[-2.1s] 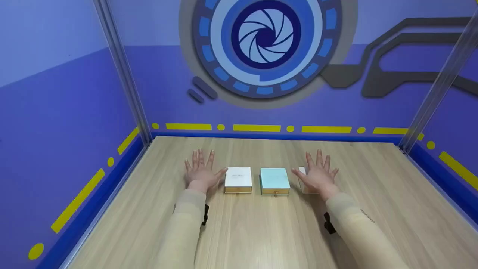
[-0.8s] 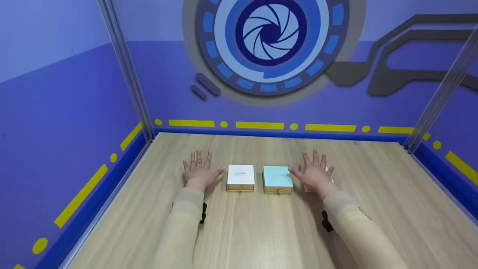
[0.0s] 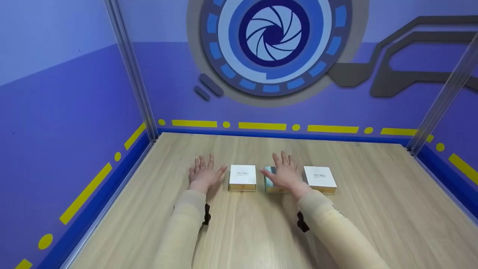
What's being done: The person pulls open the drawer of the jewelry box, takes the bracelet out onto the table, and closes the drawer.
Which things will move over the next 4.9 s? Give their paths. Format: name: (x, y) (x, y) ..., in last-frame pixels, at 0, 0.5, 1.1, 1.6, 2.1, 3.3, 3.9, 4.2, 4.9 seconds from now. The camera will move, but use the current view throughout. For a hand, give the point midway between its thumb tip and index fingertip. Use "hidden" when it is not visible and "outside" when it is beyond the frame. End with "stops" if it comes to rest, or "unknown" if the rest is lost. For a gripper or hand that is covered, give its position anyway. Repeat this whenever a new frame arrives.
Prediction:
white jewelry box with gold drawer: (242, 177) (242, 177) (241, 177) (242, 178) (242, 184) (248, 200) (256, 207) (261, 210) (275, 214)
left hand: (221, 162) (230, 160) (235, 170) (235, 173) (234, 178) (240, 193) (246, 200) (251, 202) (265, 205)
right hand: (270, 164) (257, 165) (254, 173) (256, 177) (256, 183) (262, 197) (269, 204) (274, 206) (288, 210)

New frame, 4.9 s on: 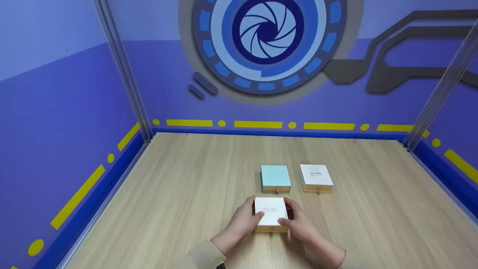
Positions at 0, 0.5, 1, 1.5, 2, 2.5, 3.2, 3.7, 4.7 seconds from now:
white jewelry box with gold drawer: (271, 214) (279, 214) (278, 215) (278, 219) (279, 220) (278, 219) (279, 218) (280, 215) (281, 214)
left hand: (261, 205) (269, 205) (270, 208) (270, 217) (271, 215) (271, 211) (272, 212) (270, 209) (274, 208)
right hand: (284, 209) (292, 210) (289, 210) (290, 213) (289, 213) (294, 211) (295, 216) (293, 211) (292, 210)

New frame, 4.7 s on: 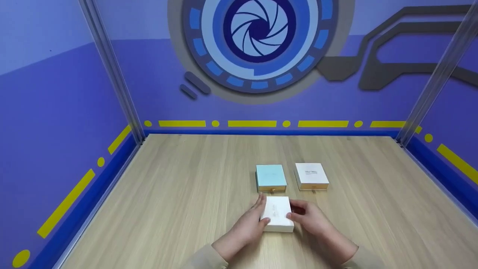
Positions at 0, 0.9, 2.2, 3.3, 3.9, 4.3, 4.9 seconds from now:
right hand: (289, 209) (291, 209) (293, 215) (293, 216) (295, 216) stops

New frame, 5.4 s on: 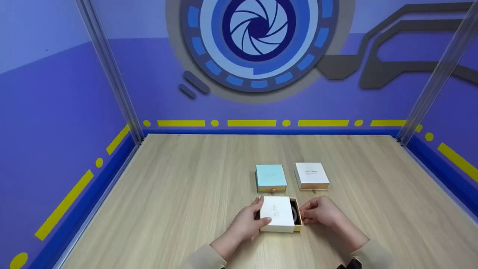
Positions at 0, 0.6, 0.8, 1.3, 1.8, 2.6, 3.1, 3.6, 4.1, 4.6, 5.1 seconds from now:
right hand: (302, 217) (306, 217) (307, 217) (311, 217) (314, 218) (318, 219) (320, 219) (320, 219) (321, 216) (314, 200) (304, 207)

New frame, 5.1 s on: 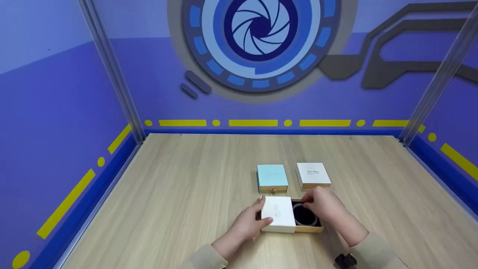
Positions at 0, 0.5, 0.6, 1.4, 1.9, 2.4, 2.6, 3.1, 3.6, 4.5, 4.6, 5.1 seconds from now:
pale pink bangle bracelet: (305, 214) (305, 214) (305, 214) (306, 212) (306, 211) (307, 210) (309, 209) (318, 205) (330, 203) (344, 203) stops
right hand: (306, 207) (307, 208) (307, 208) (311, 205) (311, 204) (313, 203) (316, 202) (325, 200) (337, 198) (352, 200) (354, 200) (357, 201)

